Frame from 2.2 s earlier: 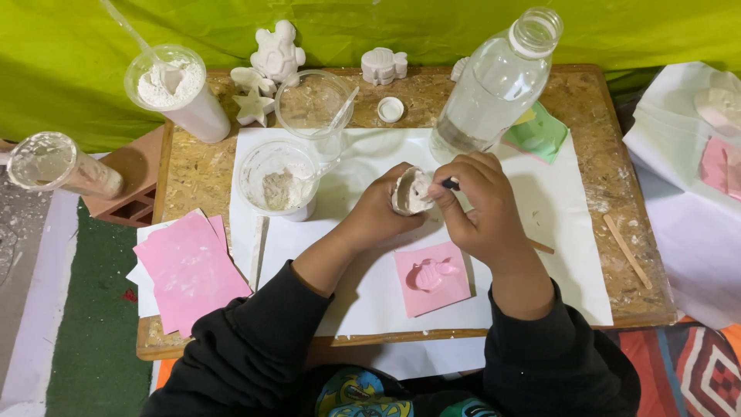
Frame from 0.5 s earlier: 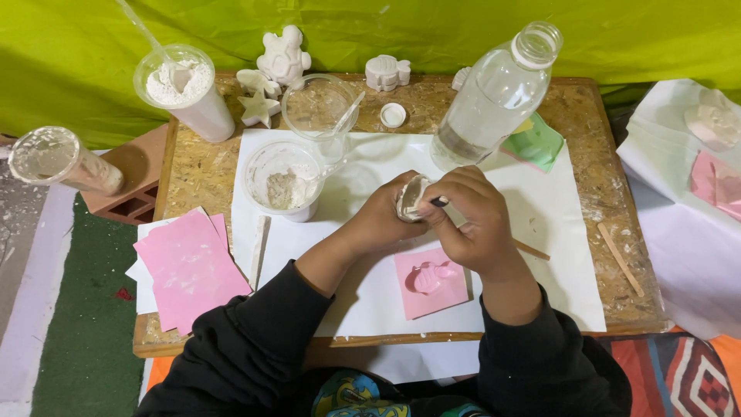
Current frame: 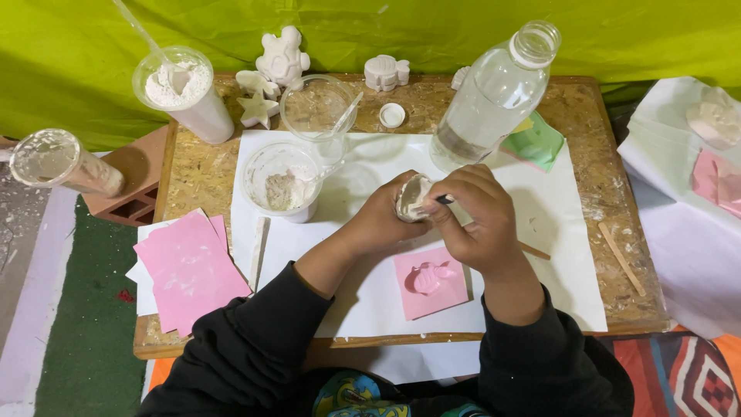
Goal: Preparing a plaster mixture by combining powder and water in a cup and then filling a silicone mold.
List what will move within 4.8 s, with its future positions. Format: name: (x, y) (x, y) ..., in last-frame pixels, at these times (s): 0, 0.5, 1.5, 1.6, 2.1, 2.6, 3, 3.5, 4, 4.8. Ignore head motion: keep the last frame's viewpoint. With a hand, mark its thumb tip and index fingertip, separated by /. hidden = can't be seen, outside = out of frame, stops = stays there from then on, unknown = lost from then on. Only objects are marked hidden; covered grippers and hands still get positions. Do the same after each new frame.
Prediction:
wooden stirring stick with black end: (431, 204) (443, 197) (428, 208) (434, 206) (440, 189) (428, 198) (426, 195) (445, 192) (426, 196) (431, 198)
left hand: (422, 225)/(430, 199) (423, 223)/(429, 196) (421, 230)/(433, 204) (422, 233)/(432, 204) (431, 225)/(427, 184) (424, 224)/(428, 199) (422, 219)/(422, 202) (416, 221)/(420, 198) (423, 217)/(426, 201) (421, 221)/(419, 203)
right hand: (423, 197)/(426, 204) (451, 188)/(447, 195) (420, 202)/(423, 206) (429, 197)/(432, 204) (441, 179)/(441, 184) (422, 191)/(426, 192) (419, 191)/(422, 194) (444, 182)/(443, 188) (420, 190)/(419, 196) (424, 192)/(428, 198)

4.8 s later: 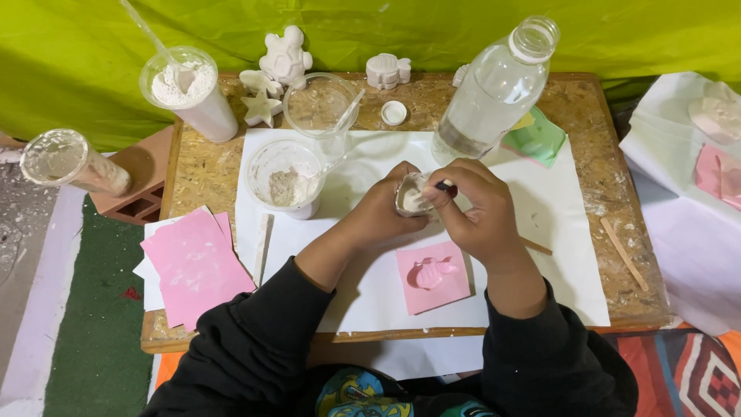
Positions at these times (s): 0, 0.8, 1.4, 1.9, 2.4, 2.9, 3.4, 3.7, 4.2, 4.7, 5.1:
wooden stirring stick with black end: (432, 192) (429, 192) (435, 191) (434, 193) (427, 203) (437, 192) (451, 196) (447, 198) (430, 202) (433, 199) (427, 204)
right hand: (424, 186)/(429, 192) (423, 186)/(426, 189) (431, 184)/(434, 192) (436, 182)/(432, 189) (419, 196)/(423, 204) (431, 186)/(434, 190) (453, 193)/(451, 193) (445, 197)/(446, 199) (422, 196)/(423, 204) (434, 196)/(430, 200) (422, 200)/(420, 210)

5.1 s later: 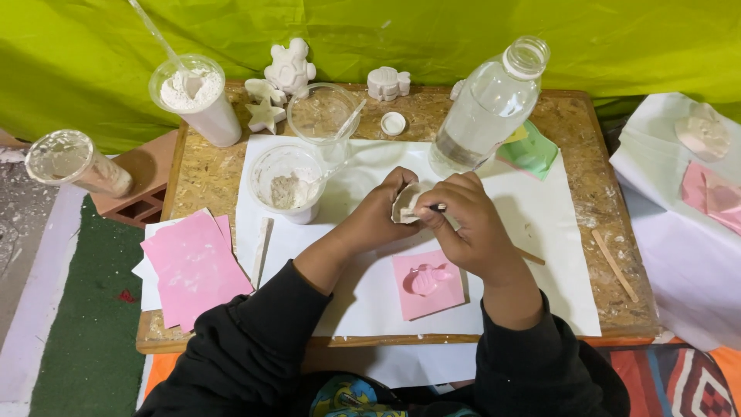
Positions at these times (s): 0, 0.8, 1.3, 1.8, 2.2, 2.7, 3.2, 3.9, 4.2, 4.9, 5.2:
wooden stirring stick with black end: (425, 210) (430, 200) (430, 197) (438, 199) (432, 205) (429, 205) (435, 200) (426, 201) (428, 198) (439, 207) (432, 207)
right hand: (419, 205)/(418, 215) (433, 193)/(427, 200) (428, 194)/(428, 197) (443, 196)/(438, 200) (444, 200)/(437, 205) (433, 203)/(430, 202) (435, 200)/(431, 200) (428, 197)/(429, 198) (425, 197)/(428, 197) (443, 206)/(444, 205) (431, 204)/(433, 206)

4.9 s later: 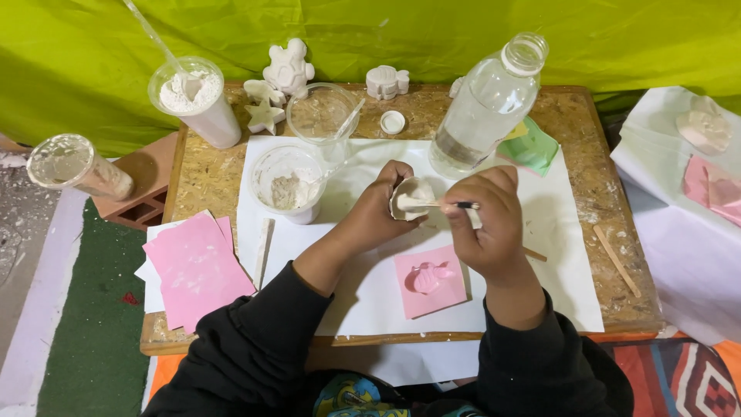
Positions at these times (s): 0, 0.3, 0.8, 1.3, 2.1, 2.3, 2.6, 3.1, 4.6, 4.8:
small white mixing cup: (411, 199) (410, 201) (409, 200) (411, 201) (410, 189) (410, 195) (403, 200) (423, 223) (433, 263) (433, 263)
wooden stirring stick with black end: (440, 205) (433, 205) (428, 201) (431, 192) (442, 188) (435, 192) (438, 202) (452, 229) (465, 289) (466, 286)
left hand: (419, 217)/(411, 185) (417, 218)/(412, 187) (414, 218)/(412, 187) (420, 222)/(415, 190) (380, 164)/(412, 181) (382, 160)/(412, 186) (374, 153)/(415, 179) (409, 180)/(433, 204) (443, 228)/(450, 244) (442, 227)/(450, 243)
right hand: (443, 204)/(444, 203) (432, 203)/(433, 204) (423, 194)/(425, 204) (428, 184)/(427, 191) (453, 178)/(444, 187) (438, 185)/(434, 189) (444, 200)/(440, 206) (451, 230)/(450, 233) (472, 300)/(466, 294) (472, 304)/(469, 295)

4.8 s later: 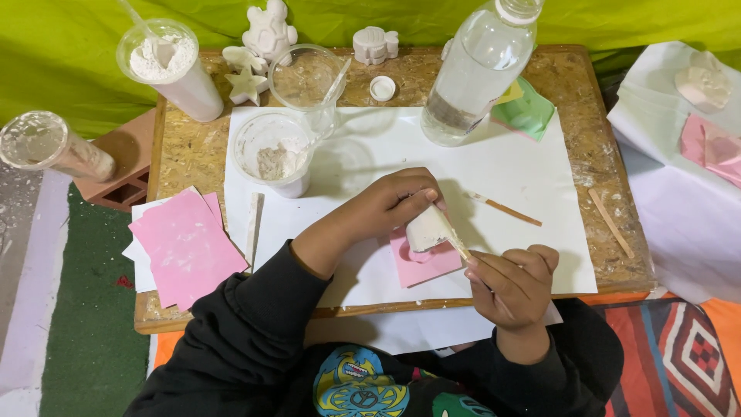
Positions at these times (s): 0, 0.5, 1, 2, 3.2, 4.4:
small white mixing cup: (428, 228) (430, 230) (430, 230) (436, 236) (436, 229) (416, 187)
wooden stirring stick with black end: (462, 250) (458, 249) (465, 250) (460, 255) (467, 251) (460, 186)
left hand: (437, 190)/(445, 207) (438, 193)/(445, 208) (436, 193)/(441, 206) (444, 206)/(444, 218) (435, 197)/(439, 207) (394, 152)/(409, 163)
right hand: (468, 267)/(465, 259) (463, 255)/(455, 249) (478, 265)/(470, 259) (466, 263)/(457, 259) (486, 257)/(479, 261) (449, 230)/(455, 203)

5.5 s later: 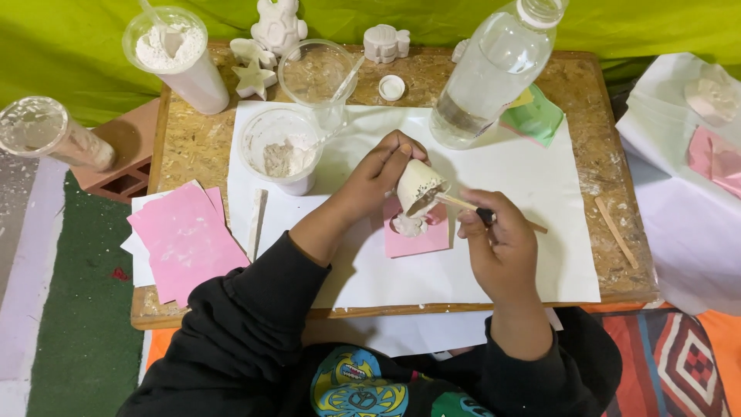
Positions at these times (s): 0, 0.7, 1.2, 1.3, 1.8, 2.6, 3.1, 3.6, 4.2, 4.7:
small white mixing cup: (421, 188) (424, 184) (426, 189) (425, 190) (417, 173) (410, 164) stops
wooden stirring stick with black end: (461, 204) (463, 215) (460, 224) (459, 225) (444, 229) (446, 217) (454, 213) (459, 219) (433, 217) (447, 215)
left hand: (406, 143)/(422, 157) (399, 141)/(422, 151) (407, 153)/(427, 162) (407, 155)/(428, 166) (392, 135)/(413, 143) (382, 127)/(404, 137) stops
right hand: (469, 214)/(465, 194) (473, 222)/(462, 217) (479, 231)/(466, 230) (480, 234)/(469, 233) (464, 235)/(451, 235) (468, 214)/(459, 219) (482, 209)/(469, 214) (486, 216)/(474, 222) (454, 219)/(441, 222) (471, 213)/(460, 216)

